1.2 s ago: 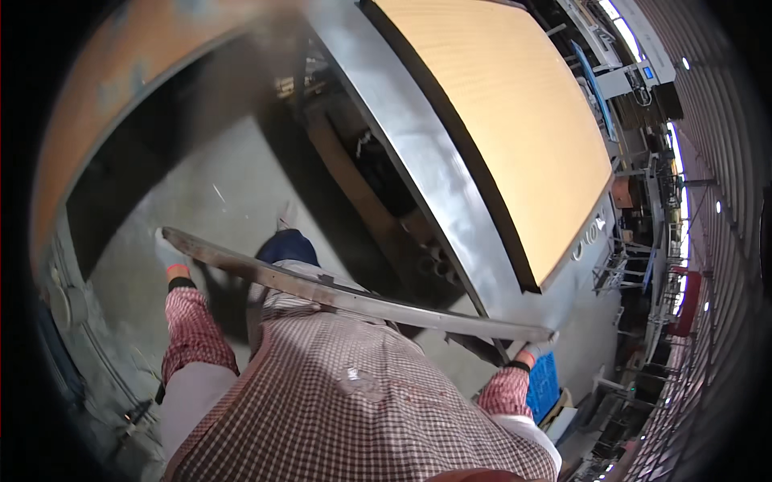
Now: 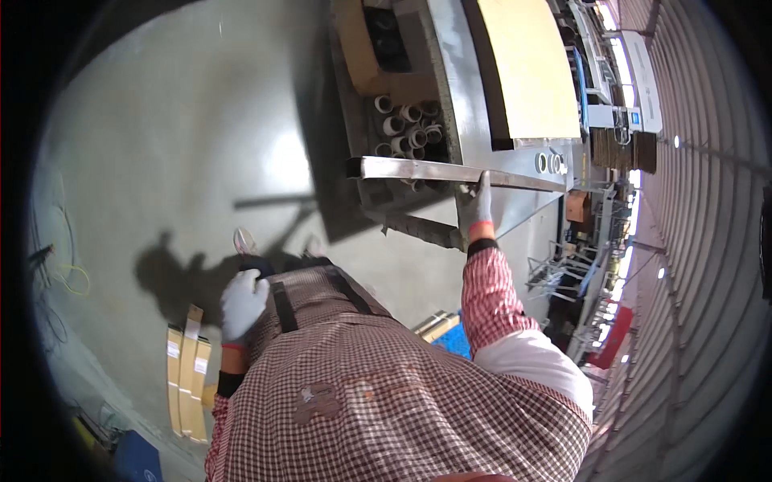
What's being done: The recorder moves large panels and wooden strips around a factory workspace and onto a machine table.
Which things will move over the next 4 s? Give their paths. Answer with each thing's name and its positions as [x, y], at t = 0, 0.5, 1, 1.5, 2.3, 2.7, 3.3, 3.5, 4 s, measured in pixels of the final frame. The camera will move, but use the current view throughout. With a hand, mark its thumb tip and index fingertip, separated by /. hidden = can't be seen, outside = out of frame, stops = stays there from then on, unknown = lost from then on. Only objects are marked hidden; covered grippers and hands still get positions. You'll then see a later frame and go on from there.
long rectangular metal tube: [464, 175] [562, 184] stops
stack of white paper labels: [562, 166] [562, 166] [562, 166] [550, 153] [556, 168] [554, 179] [589, 171] [587, 159] [583, 144]
left hand: [263, 281]/[257, 275] [474, 294]/[483, 280] [539, 273]/[535, 267] [551, 157]/[550, 155] [560, 177]/[557, 177] [552, 197]/[545, 196] [595, 171]/[590, 167] [594, 156]/[587, 153] [589, 142]/[583, 138]
right hand: [489, 176]/[473, 170] [437, 339]/[436, 333] [450, 312]/[450, 310] [497, 289]/[495, 289] [579, 167]/[574, 166] [563, 176]/[563, 174] [586, 164]/[583, 167] [589, 153]/[583, 152] [585, 135]/[581, 136]

